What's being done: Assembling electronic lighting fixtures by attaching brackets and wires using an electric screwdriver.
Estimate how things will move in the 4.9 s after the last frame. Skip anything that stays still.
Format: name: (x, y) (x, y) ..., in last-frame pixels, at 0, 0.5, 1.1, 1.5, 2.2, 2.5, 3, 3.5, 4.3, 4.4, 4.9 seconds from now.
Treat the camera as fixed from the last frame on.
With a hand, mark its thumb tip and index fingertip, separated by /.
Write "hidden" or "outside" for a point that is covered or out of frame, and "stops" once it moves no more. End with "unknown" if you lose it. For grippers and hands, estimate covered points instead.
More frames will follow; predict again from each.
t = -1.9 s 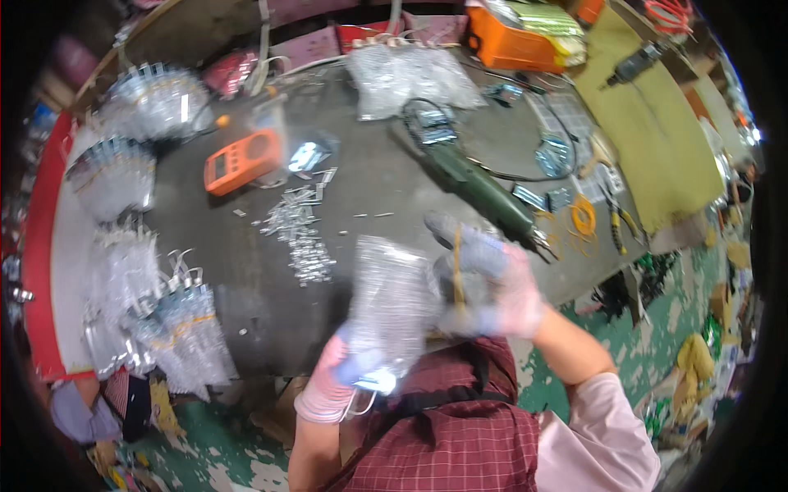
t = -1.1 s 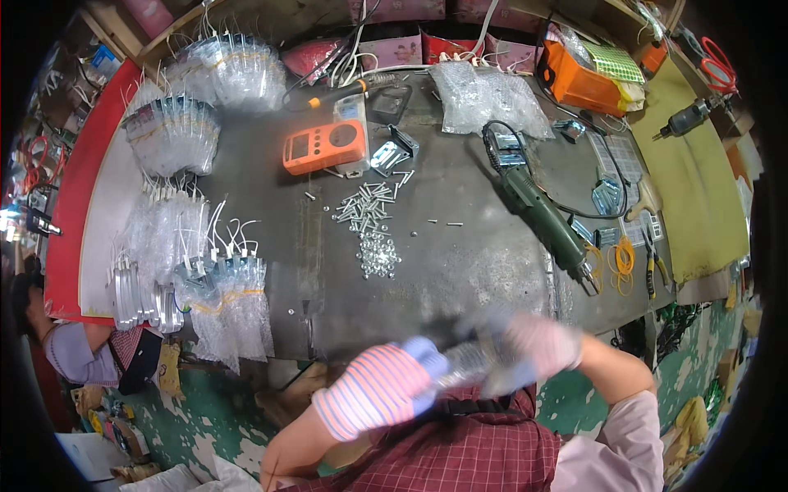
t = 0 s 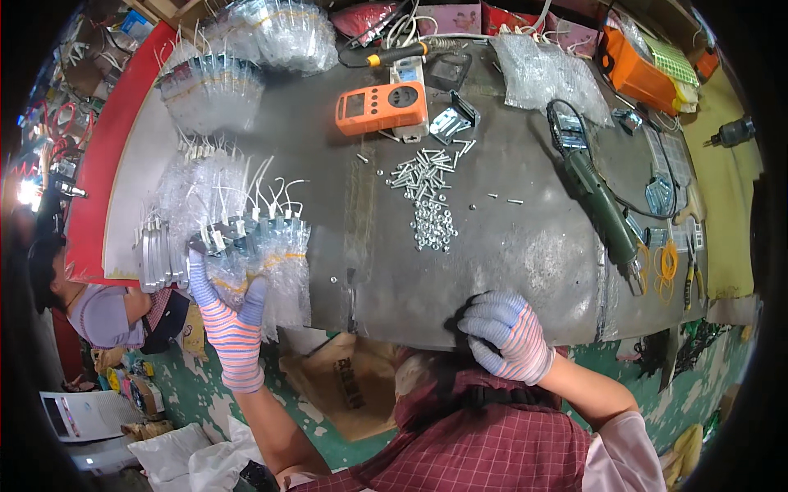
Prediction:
bubble-wrapped fixture with white wires: (518, 68) hidden hidden hidden (529, 61) (527, 44) (523, 283) (476, 361) (475, 345) (475, 346) (478, 353)
metal bracket: (660, 202) (660, 202) (660, 202) (660, 202) (660, 202) (660, 202) (660, 202) (656, 194) (557, 278) (546, 282) (480, 296)
yellow rubber band: (229, 285) (241, 282) (242, 280) (244, 279) hidden hidden hidden hidden hidden hidden hidden
left hand: (260, 282)/(197, 244) (270, 290)/(175, 270) (288, 272)/(227, 260) (351, 298)/(335, 282) (458, 302)/(450, 287) (452, 303)/(446, 289) (534, 310)/(505, 248) (467, 321)/(486, 300) (476, 309)/(486, 289) (473, 306)/(484, 286) (481, 311)/(491, 301)
right hand: (476, 342)/(468, 325) (474, 345)/(466, 324) (470, 347)/(464, 328) (474, 344)/(470, 326) (510, 45)/(530, 39) (510, 56)/(530, 38) (502, 316)/(558, 247) (652, 193)/(658, 181) (561, 290)/(560, 270) (558, 273)/(554, 259) (499, 296)/(505, 276)

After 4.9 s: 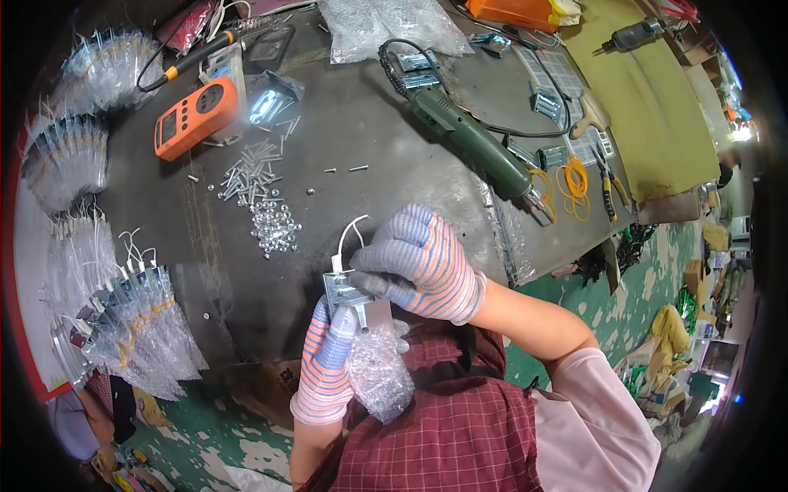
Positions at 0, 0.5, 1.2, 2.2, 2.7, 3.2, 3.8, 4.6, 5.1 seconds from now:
bubble-wrapped fixture with white wires: (372, 349) (353, 340) (295, 335) (309, 337) (362, 342) (424, 281) (601, 287) (514, 302) (456, 324)
metal bracket: (347, 290) (330, 285) (232, 284) (250, 279) (316, 289) (386, 237) (615, 230) (502, 229) (429, 261)
metal bracket: (522, 154) (522, 154) (522, 154) (522, 154) (522, 154) (522, 154) (506, 156) (372, 278) (399, 278)
left hand: (347, 310)/(365, 289) (306, 303)/(348, 287) (216, 310)/(269, 282) (229, 310)/(285, 283) (339, 310)/(320, 278) (409, 296)/(390, 248) (509, 149)/(499, 130) (331, 313)/(319, 296) (379, 283)/(366, 273)
right hand: (364, 286)/(362, 262) (361, 290)/(348, 260) (292, 157)/(286, 151) (299, 175)/(298, 159) (335, 315)/(324, 292) (416, 319)/(411, 257) (610, 295)/(623, 247) (523, 313)/(524, 236) (455, 332)/(440, 261)

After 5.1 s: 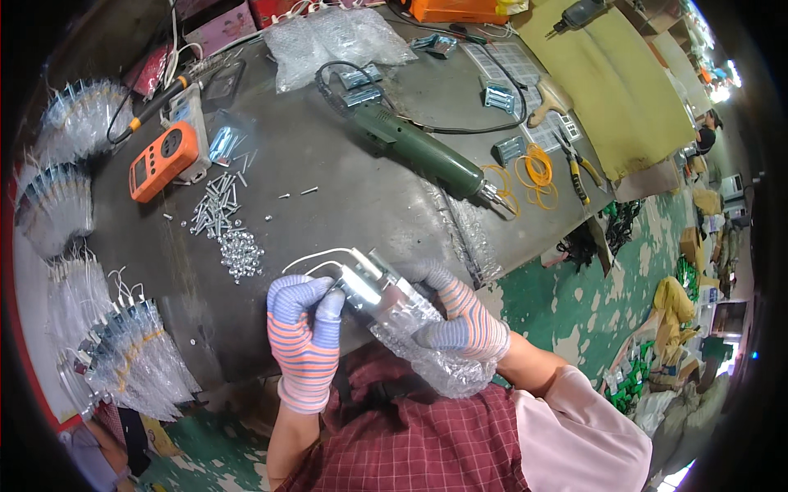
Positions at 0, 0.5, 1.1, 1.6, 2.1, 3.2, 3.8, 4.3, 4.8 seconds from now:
green electric screwdriver: (419, 150) (419, 150) (419, 150) (479, 135) (490, 261) stops
bubble-wrapped fixture with white wires: (415, 330) (396, 331) (383, 341) stops
metal bracket: (384, 271) hidden hidden hidden (363, 298) (369, 286) stops
metal bracket: (357, 290) (346, 293) (344, 296) (338, 297) (342, 299) (348, 295) (344, 294) stops
left hand: (338, 296)/(324, 289) (329, 291)/(313, 288) (354, 314)/(345, 306) (352, 316)/(345, 306) (354, 324)/(349, 315) (257, 286)/(248, 276) (283, 301)/(279, 293) (348, 336)/(341, 327) (350, 335)/(339, 328)
right hand: (415, 337)/(393, 270) (383, 346)/(368, 287) (389, 306)/(378, 269) (466, 157)/(455, 119) (524, 235)/(499, 232) (519, 238)/(494, 210) (516, 238)/(496, 214) stops

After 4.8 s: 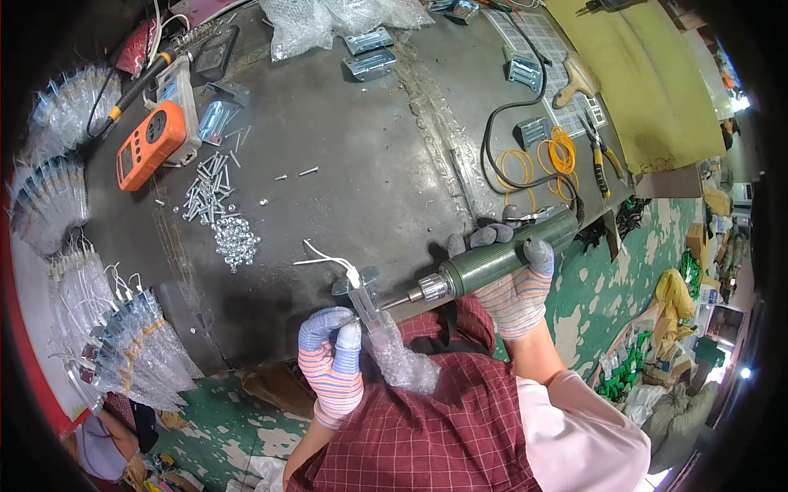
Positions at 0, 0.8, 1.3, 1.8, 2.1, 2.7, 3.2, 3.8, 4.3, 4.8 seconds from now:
green electric screwdriver: (500, 257) (511, 253) (494, 256) (539, 254) (506, 256) (506, 252) (506, 255) (505, 258) (519, 259) (418, 115)
bubble-wrapped fixture with white wires: (387, 339) (385, 339) (382, 345) (356, 277) (351, 253) (354, 257) (352, 259) (350, 259) (352, 259) (345, 257)
metal bracket: (368, 277) (369, 279) (354, 297) (392, 337) (397, 317) (399, 320) (397, 323) (396, 324) (395, 326) (366, 327)
metal bracket: (342, 287) (343, 287) (338, 306) (368, 351) (375, 325) (376, 328) (373, 332) (372, 332) (373, 329) hidden
left hand: (352, 326)/(341, 318) (392, 359)/(336, 297) (379, 359)/(339, 300) (376, 346)/(377, 335) (363, 336)/(367, 329) (252, 241)/(246, 232) (357, 325)/(349, 316) (359, 327)/(346, 316) (361, 322)/(351, 315) (367, 322)/(318, 275)
right hand: (534, 242)/(513, 211) (547, 238)/(527, 212) (529, 246)/(508, 208) (596, 245)/(566, 182) (547, 241)/(519, 226) (542, 238)/(520, 208) (544, 239)/(525, 219) (545, 238)/(521, 217) (548, 269)/(530, 229) (418, 152)/(434, 76)

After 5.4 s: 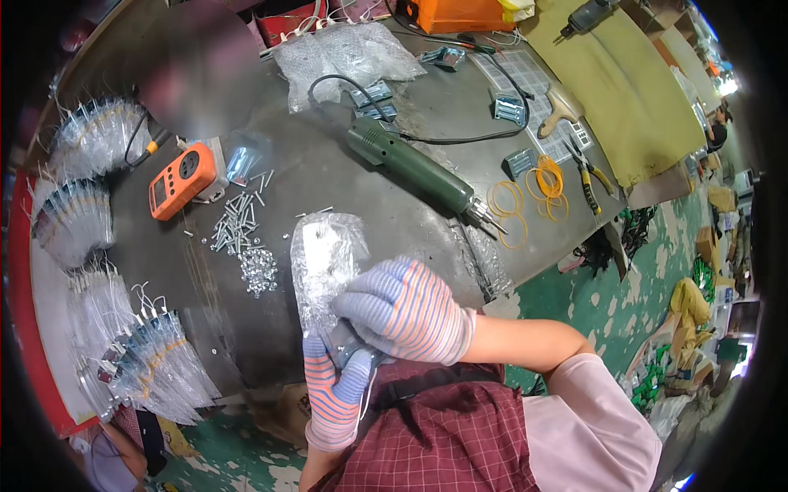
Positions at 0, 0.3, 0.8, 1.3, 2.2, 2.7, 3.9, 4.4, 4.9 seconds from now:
bubble-wrapped fixture with white wires: (327, 280) (323, 287) (316, 293) (329, 315) (406, 393) (334, 368) (128, 404) (134, 407) (135, 407)
metal bracket: (347, 341) (345, 349) (342, 363) (343, 398) hidden hidden (108, 398) stops
yellow rubber band: (511, 229) (511, 229) (509, 238) (378, 337) (352, 347) (364, 335) (133, 406) (146, 409) (146, 412)
left hand: (368, 358)/(330, 301) (315, 358)/(314, 311) (317, 344)/(309, 297) (298, 361)/(362, 327) (360, 417)/(369, 381) (326, 401)/(316, 372) (145, 390)/(88, 398) (164, 392)/(104, 423) (175, 379)/(125, 426)
right hand: (360, 331)/(345, 306) (372, 369)/(354, 355) (512, 246)/(516, 238) (380, 302)/(378, 303) (400, 342)/(373, 335) (373, 382)/(340, 277) (340, 357)/(319, 348) stops

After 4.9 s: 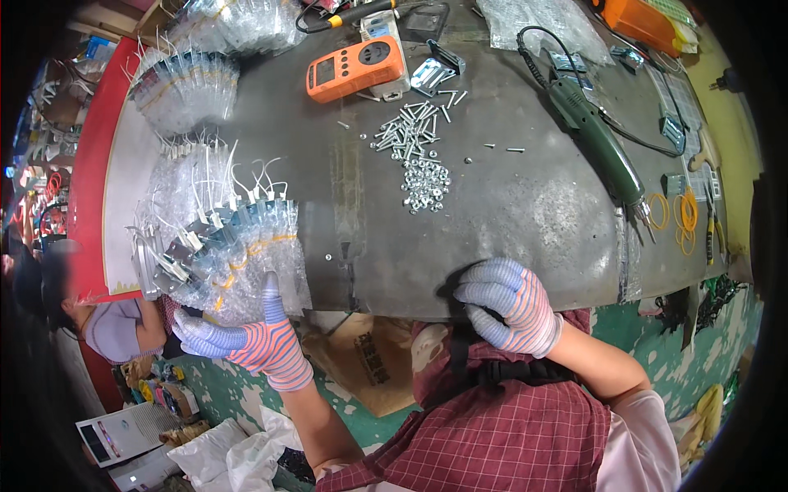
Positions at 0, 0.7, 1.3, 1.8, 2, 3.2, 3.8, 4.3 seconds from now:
bubble-wrapped fixture with white wires: hidden hidden (530, 1) (504, 19) (509, 17) (554, 247) (509, 298) (512, 300)
metal bracket: (672, 129) (672, 129) (672, 129) (672, 129) (672, 129) (672, 129) (669, 118) (567, 254)
left hand: (268, 274)/(179, 311) (264, 274)/(188, 302) (442, 285)/(418, 254) (470, 272)/(461, 256) (474, 275)/(469, 258) (542, 266)/(526, 217) (485, 263)/(477, 213) (489, 261)/(489, 219)

